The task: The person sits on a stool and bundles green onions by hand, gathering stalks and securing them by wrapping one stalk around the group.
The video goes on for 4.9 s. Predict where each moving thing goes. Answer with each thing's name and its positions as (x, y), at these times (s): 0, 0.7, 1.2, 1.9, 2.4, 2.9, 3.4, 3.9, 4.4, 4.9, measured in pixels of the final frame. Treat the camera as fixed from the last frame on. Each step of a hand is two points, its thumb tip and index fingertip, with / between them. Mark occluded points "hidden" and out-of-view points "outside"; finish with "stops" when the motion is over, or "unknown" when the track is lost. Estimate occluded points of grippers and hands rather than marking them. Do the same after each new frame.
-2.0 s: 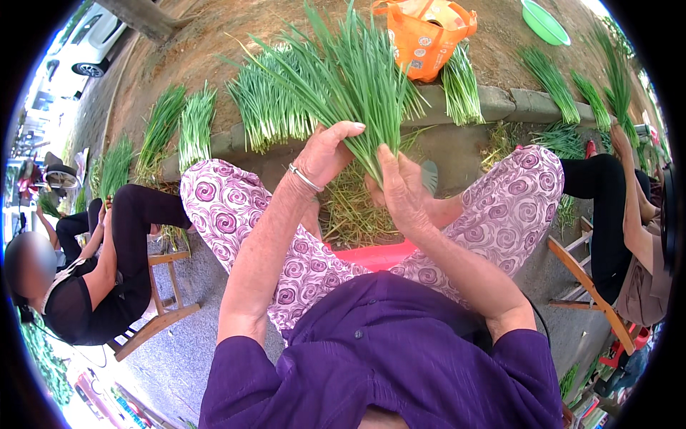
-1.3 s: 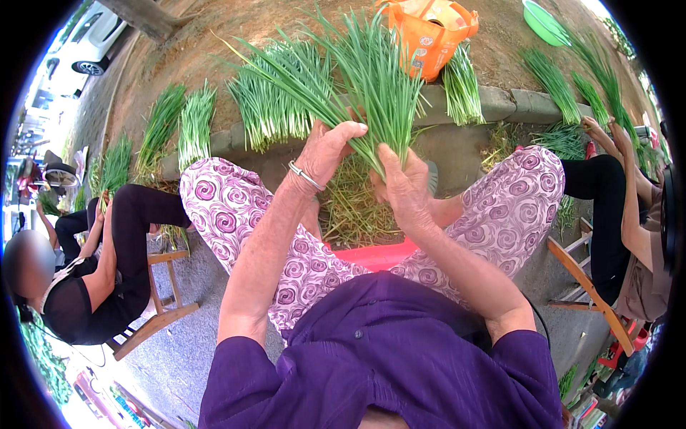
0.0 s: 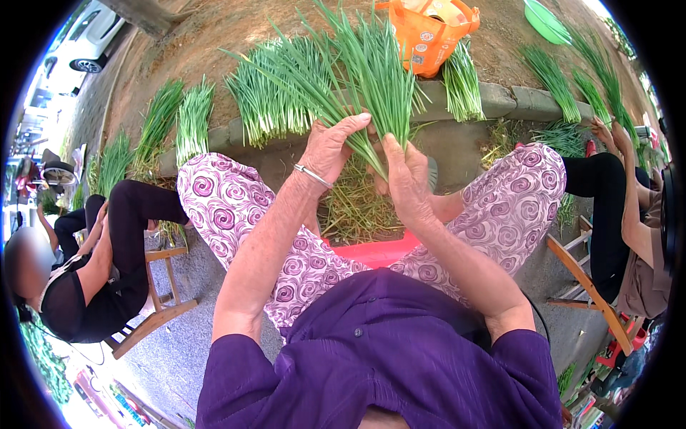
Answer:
bunch of green onions: (367, 91) (367, 92) (368, 91) (364, 93) (360, 92) (367, 90) (369, 89) (338, 92) (331, 84) (329, 95)
left hand: (367, 118)/(366, 111) (367, 118)/(365, 109) (366, 118)/(364, 107) (364, 117)/(362, 110) (368, 110)/(366, 113) (356, 126)/(371, 125) (352, 114)/(367, 119) (361, 115)/(382, 106) (359, 117)/(373, 97) (360, 122)/(374, 104)
right hand: (391, 137)/(376, 148) (391, 137)/(376, 149) (386, 141)/(375, 151) (384, 141)/(373, 151) (377, 145)/(371, 156) (385, 137)/(375, 145) (384, 138)/(374, 148) (366, 152)/(362, 169) (360, 160)/(345, 180) (358, 159)/(340, 187)

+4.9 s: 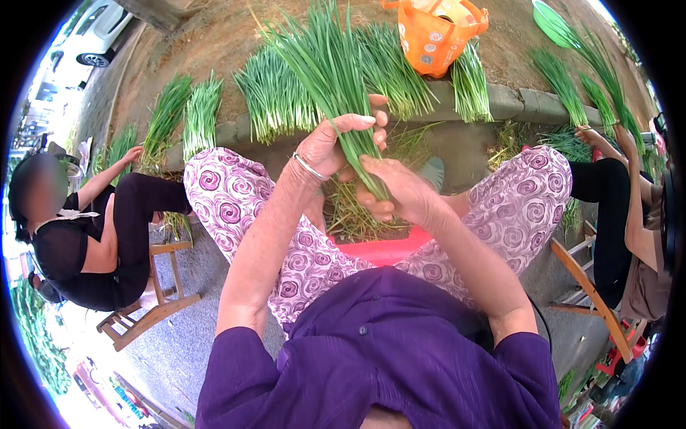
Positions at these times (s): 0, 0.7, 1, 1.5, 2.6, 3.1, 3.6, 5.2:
bunch of green onions: (338, 91) (317, 88) (338, 81) (352, 80) (345, 88) (329, 98) (311, 85) (310, 74)
left hand: (369, 119)/(382, 101) (352, 107)/(356, 98) (371, 119)/(373, 110) (377, 124)/(376, 121) (366, 114)/(369, 128) (351, 118)/(353, 120) (334, 108)/(337, 113) (331, 104)/(333, 108)
right hand: (365, 156)/(347, 183) (384, 139)/(379, 138) (365, 151)/(369, 148) (379, 146)/(379, 148) (423, 81)/(419, 75) (421, 89)/(421, 82) (420, 86)/(419, 84) (395, 95)/(396, 91)

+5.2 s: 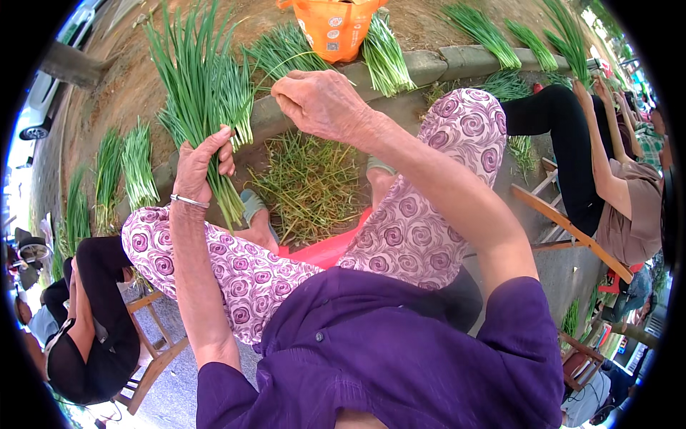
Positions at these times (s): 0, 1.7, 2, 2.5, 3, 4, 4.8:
bunch of green onions: (198, 107) (206, 108) (206, 107) (206, 107) (196, 109) (179, 123) (222, 128)
left hand: (225, 130)/(230, 132) (233, 134)/(236, 136) (234, 134)/(237, 136) (235, 135)/(236, 137) (228, 137)/(233, 137) (208, 156)/(218, 156) (251, 165)/(259, 168)
right hand: (282, 99)/(282, 95) (281, 99)/(283, 96) (281, 100)/(283, 95) (278, 100)/(282, 97) (265, 103)/(255, 91) (281, 99)/(281, 92) (274, 116)/(278, 130)

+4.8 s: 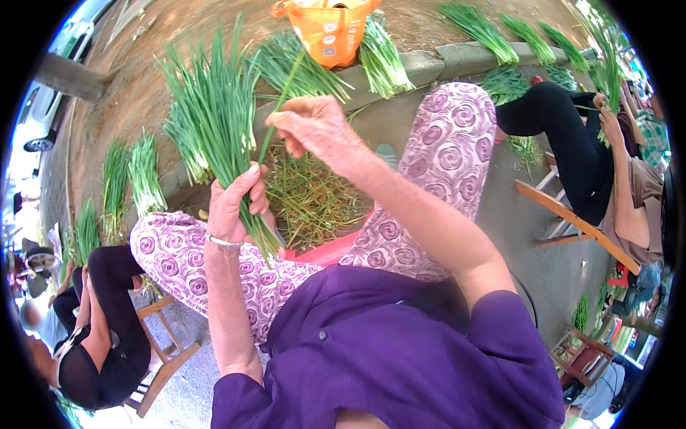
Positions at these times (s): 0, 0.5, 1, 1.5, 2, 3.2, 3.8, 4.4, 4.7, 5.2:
bunch of green onions: (225, 134) (213, 139) (210, 148) (205, 144) (217, 145) (216, 145) (202, 153) (200, 153) (216, 148) (212, 147)
left hand: (254, 168)/(263, 171) (244, 167)/(254, 169) (238, 160)/(246, 162) (235, 162)/(245, 163) (249, 164)/(256, 164) (245, 162)/(252, 163) (225, 162)/(237, 163) (227, 161)/(236, 161) (245, 161)/(252, 163) (237, 150)/(245, 155)
right hand: (274, 120)/(279, 133) (285, 87)/(283, 97) (285, 67)/(273, 52) (278, 91)/(277, 89) (265, 118)/(271, 124) (283, 127)/(276, 123) (286, 137)/(286, 130) (290, 139)/(288, 134) (283, 143)/(276, 135) (273, 145)/(264, 134)

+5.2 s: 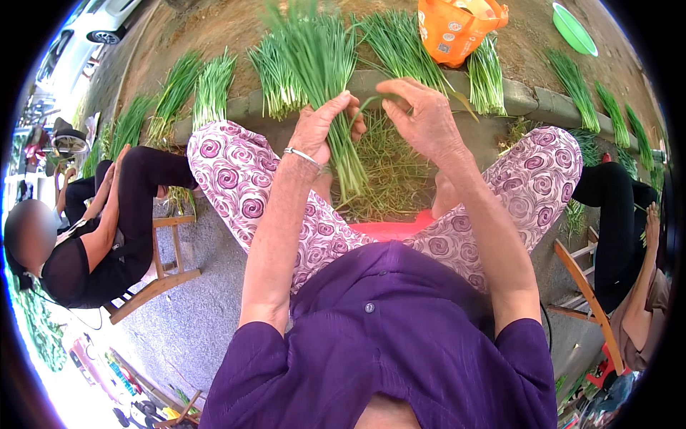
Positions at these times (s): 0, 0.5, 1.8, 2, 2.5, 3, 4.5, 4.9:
bunch of green onions: (323, 80) (303, 74) (313, 72) (312, 72) (313, 75) (316, 75) (306, 78) (318, 75)
left hand: (347, 94)/(352, 102) (327, 73)/(337, 85) (346, 87)/(340, 91) (347, 89)/(342, 90) (344, 87)/(339, 90) (342, 85)/(340, 92) (326, 75)/(336, 70) (335, 79)/(349, 69)
right hand: (389, 104)/(384, 91) (347, 140)/(359, 140) (366, 123)/(375, 115) (367, 125)/(377, 123) (390, 94)/(399, 105) (366, 129)/(369, 129) (367, 144)/(374, 140) (370, 139)/(377, 130)

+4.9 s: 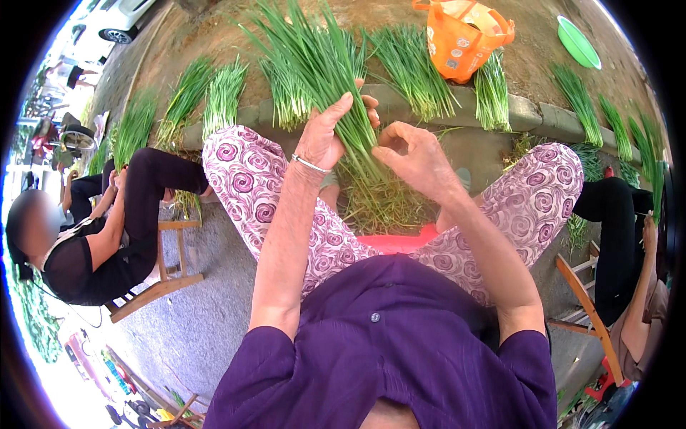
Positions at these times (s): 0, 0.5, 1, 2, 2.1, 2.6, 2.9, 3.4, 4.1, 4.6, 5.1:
bunch of green onions: (332, 88) (348, 93) (361, 91) (349, 77) (346, 75) (373, 89) (376, 87) (351, 80) (352, 78) (362, 79) (396, 91)
left hand: (349, 93)/(362, 83) (348, 90)/(376, 85) (341, 83)/(387, 91) (367, 106)/(383, 107) (364, 104)/(379, 107) (386, 124)/(396, 131) (388, 128)/(396, 135) (369, 117)/(376, 123) (369, 119)/(375, 126) (376, 123)/(381, 129) (397, 143)/(397, 148)
right hand: (380, 152)/(386, 144) (376, 147)/(367, 161) (361, 163)/(353, 174) (354, 180)/(365, 173) (358, 168)/(370, 162) (459, 60)/(450, 59) (470, 63)/(463, 66) (462, 103)/(459, 97) (470, 97)/(470, 96) (483, 81)/(483, 83) (441, 65)/(439, 51)

